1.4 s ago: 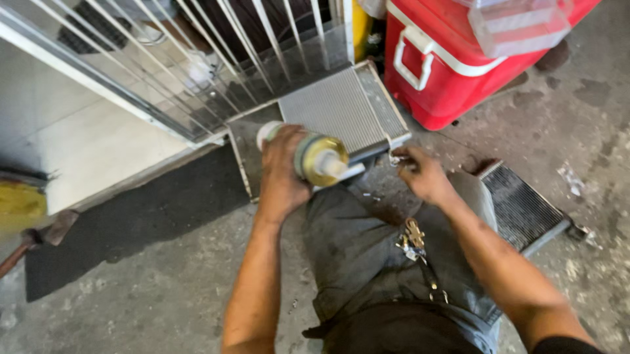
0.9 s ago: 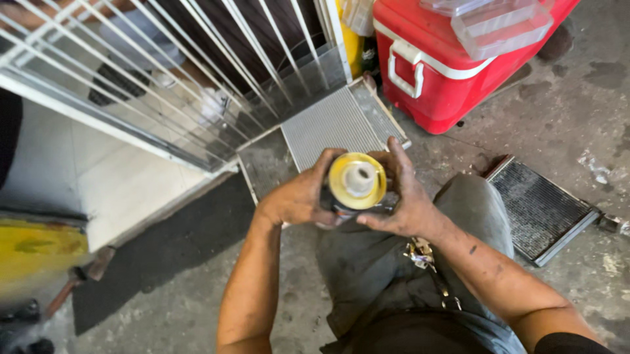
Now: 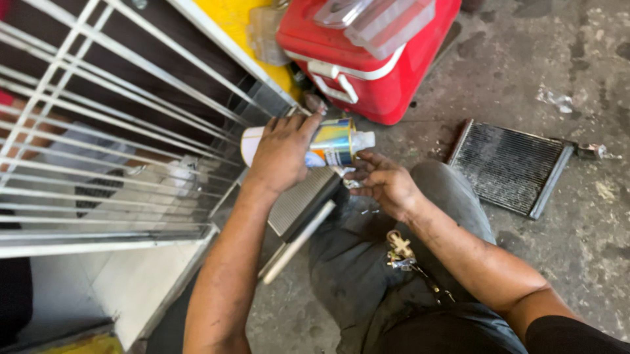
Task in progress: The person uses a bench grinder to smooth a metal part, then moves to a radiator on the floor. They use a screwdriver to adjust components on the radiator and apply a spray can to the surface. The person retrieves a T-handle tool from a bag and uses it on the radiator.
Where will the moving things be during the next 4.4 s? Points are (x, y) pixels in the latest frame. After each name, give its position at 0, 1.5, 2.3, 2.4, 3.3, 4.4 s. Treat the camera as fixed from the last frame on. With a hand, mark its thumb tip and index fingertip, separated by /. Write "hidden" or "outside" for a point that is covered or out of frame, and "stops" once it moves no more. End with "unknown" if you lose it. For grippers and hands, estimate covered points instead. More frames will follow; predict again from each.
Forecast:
oil can with yellow top and white spout: (303, 144) (308, 129) (315, 119) (315, 119) (314, 112) (325, 138)
left hand: (302, 159)/(320, 114) (309, 141)/(331, 103) (314, 137)/(340, 96) (317, 132)/(342, 95) (325, 115)/(343, 93) (332, 168)/(321, 94)
right hand: (367, 179)/(354, 154) (363, 183)/(349, 150) (372, 176)/(360, 146) (372, 176)/(360, 147) (370, 177)/(356, 149) (384, 170)/(371, 131)

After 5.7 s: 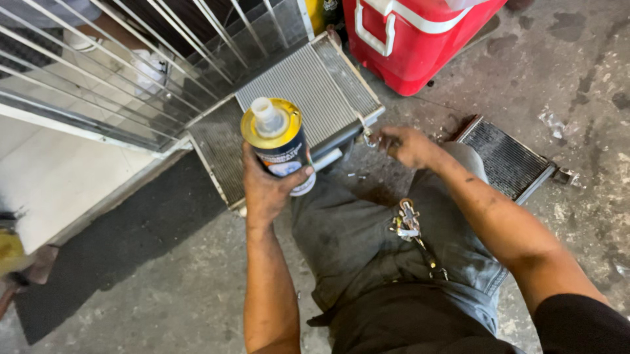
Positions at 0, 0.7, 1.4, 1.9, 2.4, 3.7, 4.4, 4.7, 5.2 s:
oil can with yellow top and white spout: (282, 149) (285, 148) (282, 153) (284, 152) (277, 150) (293, 147) (298, 147) (304, 142) (310, 141)
left hand: (312, 169)/(270, 132) (316, 170)/(273, 131) (314, 175)/(273, 138) (313, 175)/(267, 136) (309, 174)/(264, 136) (321, 172)/(279, 131) (328, 172)/(287, 128) (333, 167)/(291, 125) (336, 166)/(294, 122)
right hand: (390, 151)/(371, 140) (388, 159)/(375, 139) (377, 169)/(376, 145) (379, 170)/(369, 145) (392, 160)/(379, 149) (383, 154)/(380, 133) (384, 147)/(366, 133) (383, 167)/(372, 143) (365, 167)/(354, 154)

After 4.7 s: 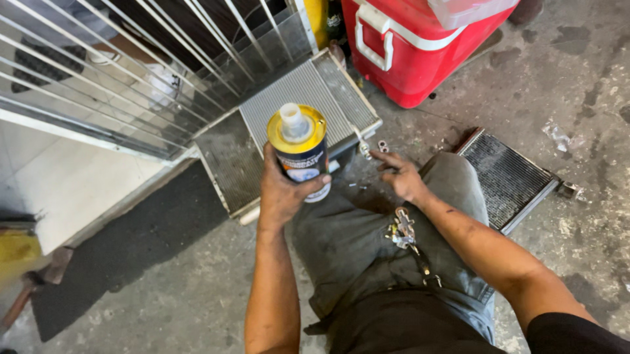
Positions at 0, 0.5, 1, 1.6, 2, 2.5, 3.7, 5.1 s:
oil can with yellow top and white spout: (301, 154) (311, 153) (309, 156) (503, 98) (439, 115) (434, 132) stops
left hand: (329, 179)/(289, 137) (332, 178)/(293, 134) (332, 182)/(295, 138) (384, 199)/(359, 134) (359, 215)/(346, 179) (358, 215)/(357, 185) (437, 192)/(442, 187) (447, 246)/(442, 236)
right hand: (384, 178)/(373, 154) (366, 177)/(356, 165) (376, 175)/(369, 154) (457, 127)/(526, 85) (410, 132)/(453, 100) (418, 154)/(466, 135) outside (433, 245)/(451, 229)

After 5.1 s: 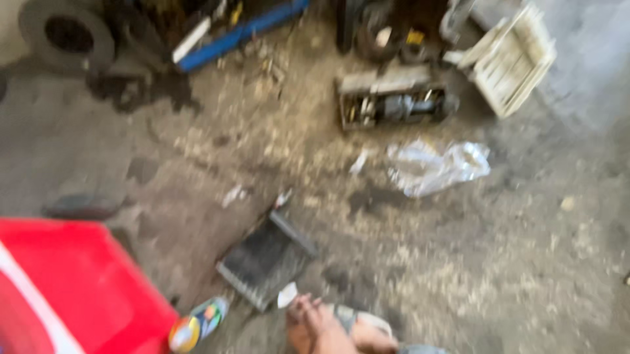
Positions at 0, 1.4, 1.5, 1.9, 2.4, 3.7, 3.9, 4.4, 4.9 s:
left hand: (308, 291)/(300, 286) outside outside outside outside outside outside outside outside
right hand: (304, 350)/(290, 322) outside outside outside outside outside outside outside (602, 101)/(591, 110)

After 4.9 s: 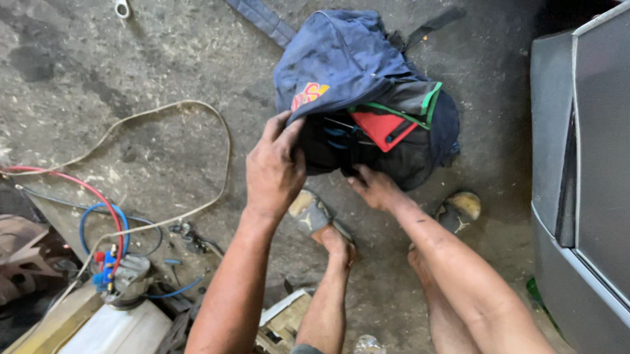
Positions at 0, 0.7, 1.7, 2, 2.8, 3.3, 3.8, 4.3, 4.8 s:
blue backpack with sun logo: (362, 100) (362, 103) (374, 106) (378, 109) (375, 105) (374, 103) (377, 104) (341, 119) (341, 119)
metal T-handle wrench: hidden hidden (411, 157) (394, 163) (391, 204) (426, 220) (410, 235) (448, 268) (379, 267)
left hand: (293, 148)/(300, 116) (297, 154)/(305, 125) (299, 164)/(317, 132) (319, 163)/(325, 132) (324, 203)/(326, 193) (340, 140)/(335, 137) (336, 146)/(307, 129) (377, 200)/(387, 199) (283, 211)/(289, 196)
right hand: (351, 181)/(356, 165) (349, 161)/(364, 136) (436, 149)/(442, 158) (406, 176)/(410, 172) (389, 228)/(391, 220) (441, 249)/(442, 243) (483, 277)/(483, 263) (546, 335)/(536, 312) (488, 353)/(468, 331)

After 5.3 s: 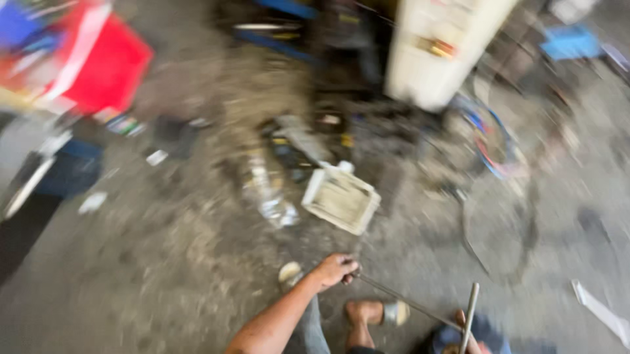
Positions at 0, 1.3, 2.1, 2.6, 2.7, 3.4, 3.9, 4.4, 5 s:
dirty black radiator core: (175, 135) (175, 135) (175, 135) (175, 135) (170, 144) (158, 116) (157, 116) (154, 124) (152, 117)
metal T-handle wrench: (411, 303) (86, 245) (186, 152) (204, 142) (201, 142) (185, 119) (172, 112) (215, 117) (186, 107)
left hand: (356, 263)/(359, 269) (54, 276)/(57, 271) (164, 164)/(167, 163) (205, 125)/(203, 111) (211, 132)/(212, 128) (163, 102)/(143, 84) (173, 104)/(161, 89) (186, 111)/(182, 96) (180, 105)/(177, 91)
right hand: (456, 342)/(452, 311) (55, 225)/(67, 216) (179, 150)/(193, 147) (196, 140)/(211, 131) (194, 140)/(207, 130) (178, 121)/(187, 113) (166, 111)/(174, 101) (212, 109)/(226, 110) (182, 98)/(188, 104)

